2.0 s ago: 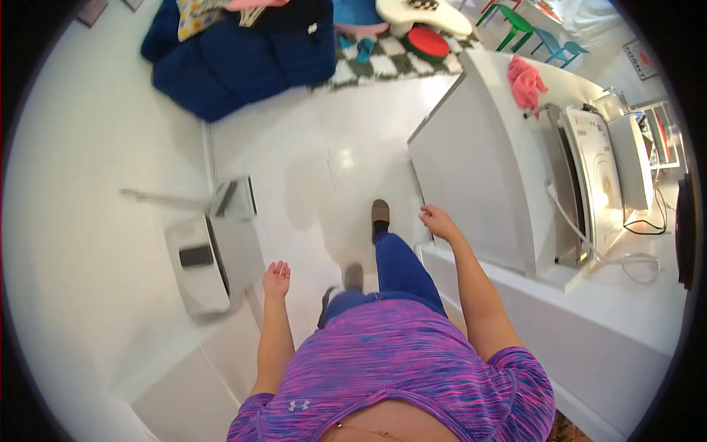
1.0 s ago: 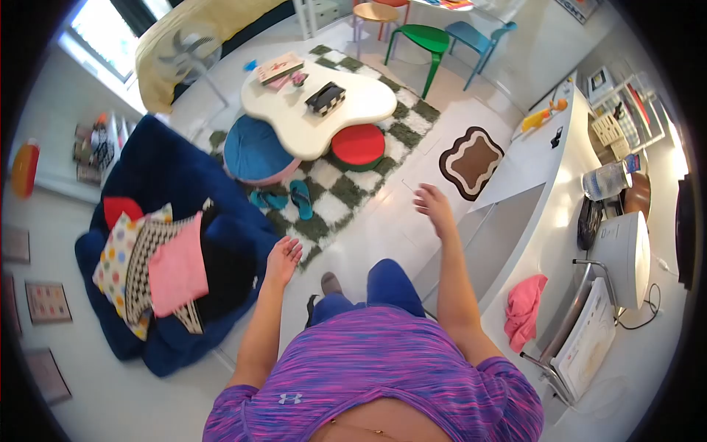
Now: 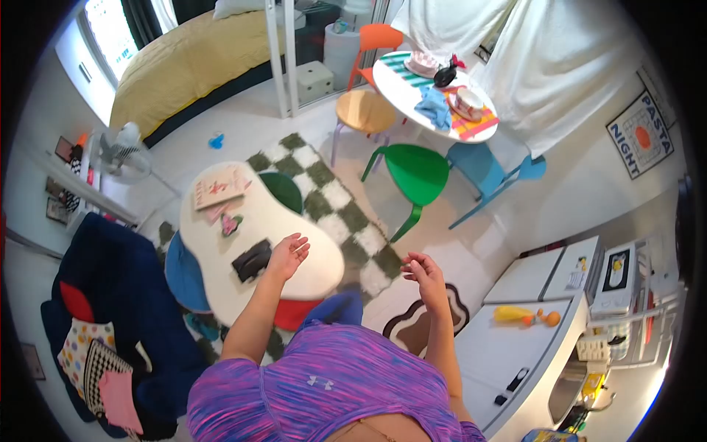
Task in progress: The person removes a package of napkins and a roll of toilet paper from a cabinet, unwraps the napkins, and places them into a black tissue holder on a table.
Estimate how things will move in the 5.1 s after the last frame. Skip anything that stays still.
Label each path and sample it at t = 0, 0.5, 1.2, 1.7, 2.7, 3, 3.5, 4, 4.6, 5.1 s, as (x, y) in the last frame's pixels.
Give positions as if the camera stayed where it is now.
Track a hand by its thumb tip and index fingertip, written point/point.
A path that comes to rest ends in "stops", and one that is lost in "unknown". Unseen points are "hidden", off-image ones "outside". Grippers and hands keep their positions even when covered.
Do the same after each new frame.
left hand: (296, 239)/(300, 235) (334, 114)/(336, 113) (236, 120)/(236, 121) (187, 66)/(189, 66) (102, 119)/(103, 119) (92, 120)/(93, 122) (132, 92)/(132, 97) (225, 53)/(224, 57) (343, 54)/(344, 59) (460, 161)/(456, 169)
right hand: (414, 263)/(410, 256) (416, 126)/(411, 127) (265, 57)/(260, 61) (222, 42)/(221, 46) (111, 87)/(111, 92) (105, 114)/(106, 117) (120, 101)/(123, 105) (179, 91)/(182, 98) (304, 92)/(314, 101) (431, 196)/(436, 208)

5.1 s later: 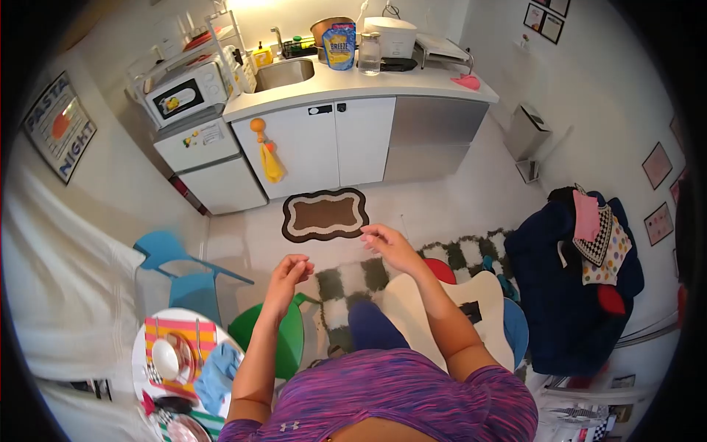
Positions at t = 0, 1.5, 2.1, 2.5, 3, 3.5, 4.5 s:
white cabinet door: (362, 141) (400, 144) (409, 142) (406, 143) (405, 147) (406, 150) (405, 143)
left hand: (302, 262)/(307, 259) (330, 113)/(327, 103) (332, 111)/(329, 102) (329, 112)/(328, 103) (331, 111)/(330, 103) (336, 117)/(334, 108) (369, 149)/(365, 147)
right hand: (368, 238)/(362, 232) (410, 128)/(412, 129) (425, 123)/(432, 131) (421, 124)/(428, 130) (427, 124)/(435, 128) (433, 126)/(441, 128) (428, 126)/(433, 125)

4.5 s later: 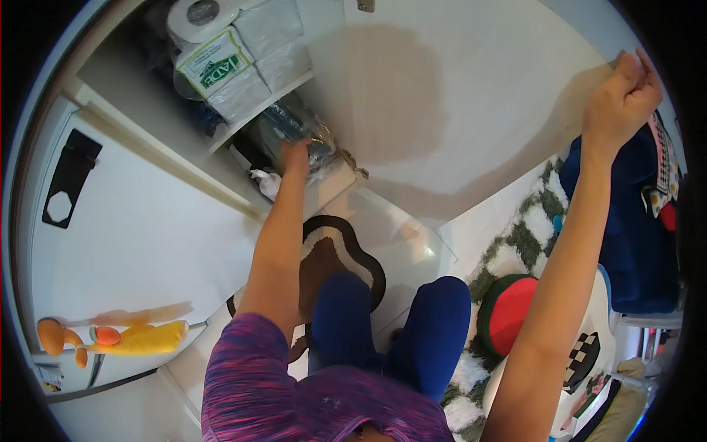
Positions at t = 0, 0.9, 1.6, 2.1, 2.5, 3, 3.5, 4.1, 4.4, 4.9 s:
white cabinet door: (464, 99) (475, 186) stops
clear plastic bag: (300, 133) (393, 329) (403, 316) (402, 325) (396, 317) (383, 315) (413, 309) (538, 237) (557, 143) (557, 143)
folded dark green trash bags: (287, 124) (392, 341) (398, 330) (399, 331) (391, 321) (456, 315) (479, 364) (526, 312) (482, 288) (421, 269)
left hand: (313, 137)/(299, 136) (388, 318)/(386, 287) (369, 312)/(397, 268) (364, 292)/(404, 284) (365, 288)/(387, 277) (348, 290)/(375, 283) (390, 285)/(416, 274) (350, 274)/(358, 266) (347, 261)/(350, 253) (414, 289)/(416, 282)

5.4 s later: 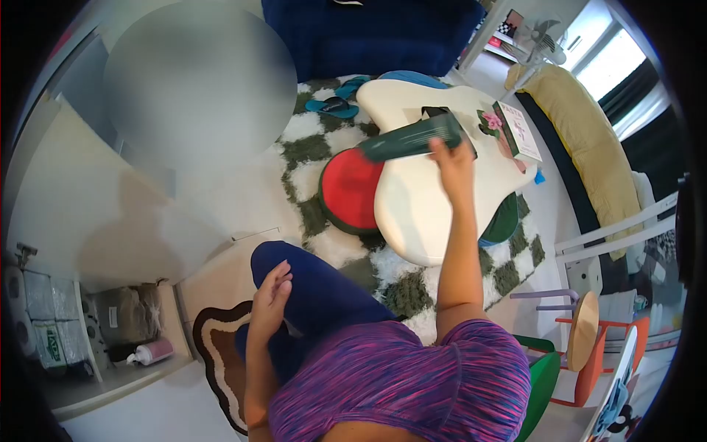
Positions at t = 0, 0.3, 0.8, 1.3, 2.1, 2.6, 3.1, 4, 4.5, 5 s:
folded dark green trash bags: (411, 139) (444, 195) (445, 212) stops
toilet paper pack with blue label: hidden hidden hidden hidden hidden (67, 401) (211, 332) (259, 297) (251, 295) (245, 313)
left hand: (289, 284)/(284, 264) (268, 292)/(267, 276) (152, 327)/(151, 318) (181, 392)/(181, 386) (121, 350)/(119, 339) (109, 395)/(101, 373) (218, 333)/(177, 311) (221, 268)/(211, 251) (237, 275)/(210, 243) (253, 287)/(233, 256)
right hand: (430, 140)/(438, 134) (469, 175)/(482, 172) (295, 176)/(290, 165) (140, 302)/(137, 300) unknown

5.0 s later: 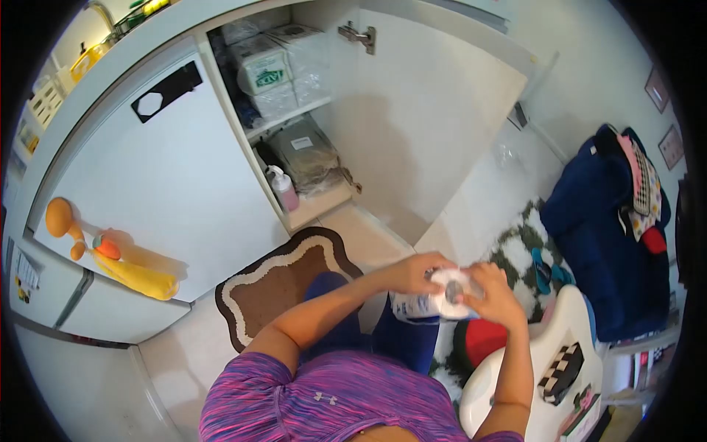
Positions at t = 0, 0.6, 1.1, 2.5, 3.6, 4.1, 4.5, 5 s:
toilet paper pack with blue label: (433, 296) (416, 323) (425, 322) (437, 321) (437, 329) (438, 324) (444, 317) (453, 326)
white toilet paper roll: hidden hidden hidden hidden (435, 332) (444, 326) (456, 318) (459, 324)
left hand: (436, 290)/(452, 264) (414, 342)/(427, 335) (422, 346)/(421, 344) (419, 347)/(413, 343) (424, 316)/(427, 315) (420, 290)/(413, 295) (423, 312)/(441, 300) (424, 319)/(422, 312)
right hand: (458, 300)/(465, 275) (439, 354)/(437, 346) (440, 345)/(440, 345) (435, 366)/(455, 364) (452, 340)/(450, 335) (448, 332)/(449, 331) (463, 314)/(460, 302) (468, 317)/(456, 301)

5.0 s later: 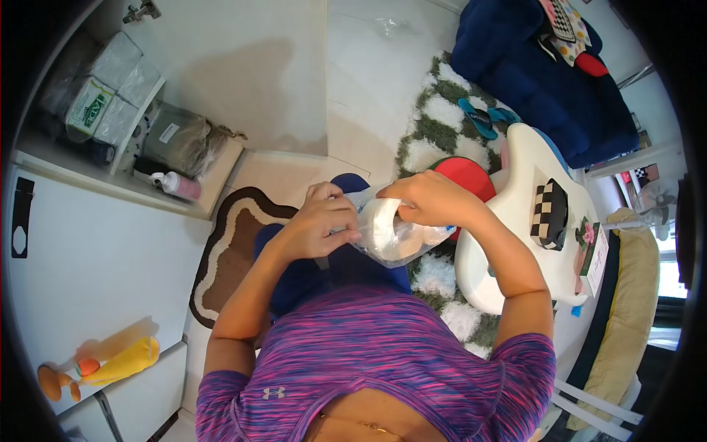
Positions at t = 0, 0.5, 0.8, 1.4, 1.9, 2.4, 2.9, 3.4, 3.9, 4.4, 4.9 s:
toilet paper pack with blue label: (395, 227) (390, 224) (407, 217) (397, 200) (378, 197) (378, 220) (372, 211) (276, 211) (205, 234) (230, 251) (199, 260)
white toilet paper roll: (392, 229) (392, 223) (388, 203) (371, 171) (353, 166) (402, 170) (530, 223) (537, 230) stops
napkin pack with green label: (90, 108) (90, 108) (90, 108) (90, 108) (90, 108) (90, 108) (90, 108) (90, 108) (86, 107) (87, 121) (310, 220)
left hand: (356, 238)/(348, 231) (351, 222)/(343, 222) (376, 227)/(358, 214) (369, 219)/(357, 202) (358, 221)/(356, 214) (351, 217)/(324, 167) (344, 212)/(337, 210) (271, 213)/(257, 194) (190, 248)/(181, 248) (223, 245)/(209, 230) (243, 205)/(266, 194)
right hand: (405, 211)/(383, 198) (404, 205)/(387, 192) (389, 192)/(390, 182) (368, 156)/(377, 154) (349, 149)/(362, 155) (420, 154)/(420, 159) (546, 221)/(541, 233) (308, 230)/(299, 159) (73, 130)/(62, 108) (81, 103)/(80, 87) (356, 206)/(344, 196)

